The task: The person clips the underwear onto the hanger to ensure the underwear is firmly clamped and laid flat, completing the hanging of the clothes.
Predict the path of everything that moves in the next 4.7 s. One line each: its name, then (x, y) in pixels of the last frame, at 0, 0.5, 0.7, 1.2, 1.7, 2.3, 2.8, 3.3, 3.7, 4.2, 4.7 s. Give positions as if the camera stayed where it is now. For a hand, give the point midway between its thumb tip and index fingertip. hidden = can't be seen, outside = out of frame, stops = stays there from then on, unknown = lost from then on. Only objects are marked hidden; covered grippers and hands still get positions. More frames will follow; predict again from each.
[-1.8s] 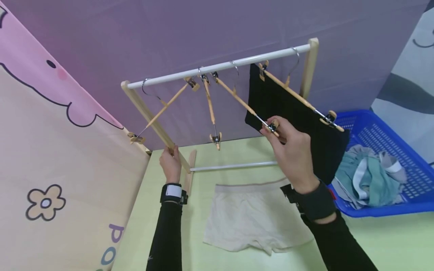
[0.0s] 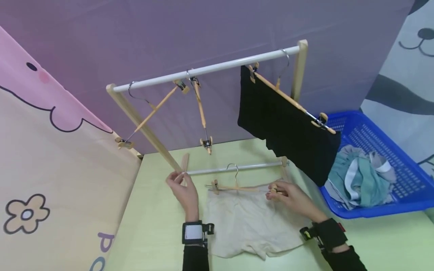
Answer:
left hand: (184, 171) (259, 181) (274, 182) (281, 183) (278, 178) (272, 166) (274, 171) (266, 170) (230, 178) (214, 194) (216, 196)
right hand: (271, 195) (274, 188) (277, 188) (277, 186) (282, 182) (278, 182) (279, 179) (282, 177) (267, 176) (229, 182) (215, 188)

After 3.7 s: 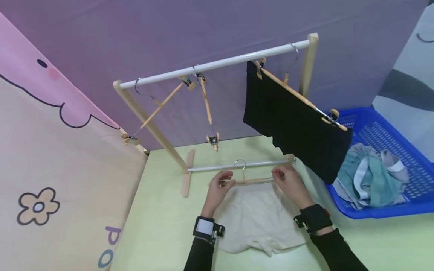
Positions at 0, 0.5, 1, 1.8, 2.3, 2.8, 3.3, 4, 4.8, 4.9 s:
left hand: (235, 176) (219, 191) (221, 194) (218, 189) stops
right hand: (273, 174) (234, 179) (220, 185) (220, 183) (217, 181) (218, 181) (219, 179) (220, 178) (284, 184) (283, 186)

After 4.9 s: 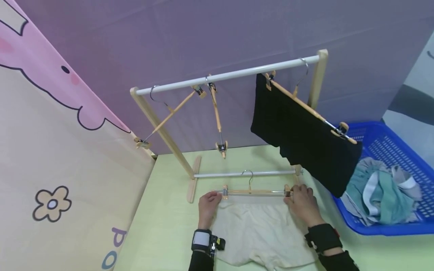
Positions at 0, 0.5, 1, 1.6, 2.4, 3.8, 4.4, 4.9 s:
wooden clip hanger: (254, 191) (254, 193) (253, 194) (253, 193) (272, 153) (257, 112) (262, 106) (262, 106)
cream underwear: (259, 229) (257, 229) (257, 229) (257, 229) (284, 185) (271, 145) (268, 140) (271, 140)
left hand: (221, 194) (188, 172) (185, 157) (185, 159) (185, 157) (186, 158) (187, 159) (213, 186)
right hand: (290, 196) (288, 197) (284, 197) (282, 193) (308, 174) (290, 139) (295, 158) (321, 168)

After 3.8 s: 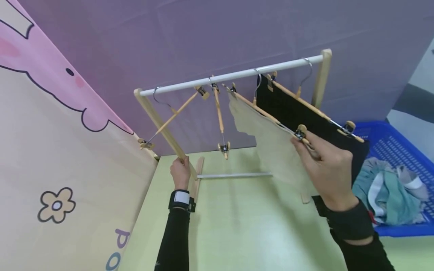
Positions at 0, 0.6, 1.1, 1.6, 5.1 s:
wooden clip hanger: (261, 112) (267, 105) stops
cream underwear: (275, 146) (272, 141) (278, 138) stops
teal underwear: (388, 194) (388, 194) (388, 194) (388, 194) (381, 211)
left hand: (188, 159) (190, 161) (216, 188) (284, 204) (342, 211)
right hand: (295, 139) (300, 159) (327, 169) (402, 156) (401, 163)

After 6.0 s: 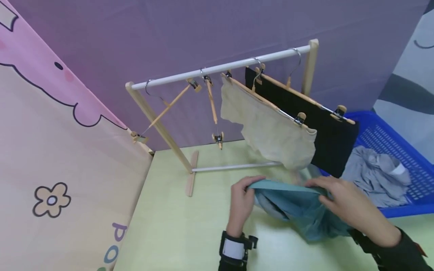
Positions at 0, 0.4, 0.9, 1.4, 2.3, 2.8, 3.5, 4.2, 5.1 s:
teal underwear: (305, 209) (275, 186) (278, 192) (291, 197) (270, 193) (276, 214) (259, 217) (257, 215) (251, 211)
left hand: (260, 181) (216, 171) (222, 180) (254, 205) (205, 185) (196, 213) (221, 192) (215, 193) (216, 183)
right hand: (312, 190) (336, 181) (331, 167) (314, 169) (322, 168) (324, 187) (279, 192) (283, 187) (267, 200)

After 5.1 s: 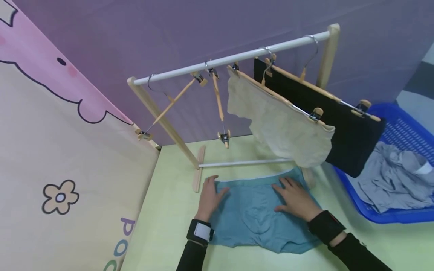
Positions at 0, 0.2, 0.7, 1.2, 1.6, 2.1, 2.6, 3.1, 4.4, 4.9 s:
wooden clip hanger: (219, 103) (219, 103) (219, 103) (219, 103) (218, 103) (235, 98) (238, 103) (246, 153) (251, 174) (254, 173)
left hand: (223, 180) (195, 159) (185, 139) (186, 141) (186, 141) (186, 141) (186, 141) (186, 142) (193, 160) (272, 162)
right hand: (276, 198) (275, 198) (275, 198) (245, 161) (220, 141) (232, 137) (241, 154) (265, 187) (281, 174) (286, 168)

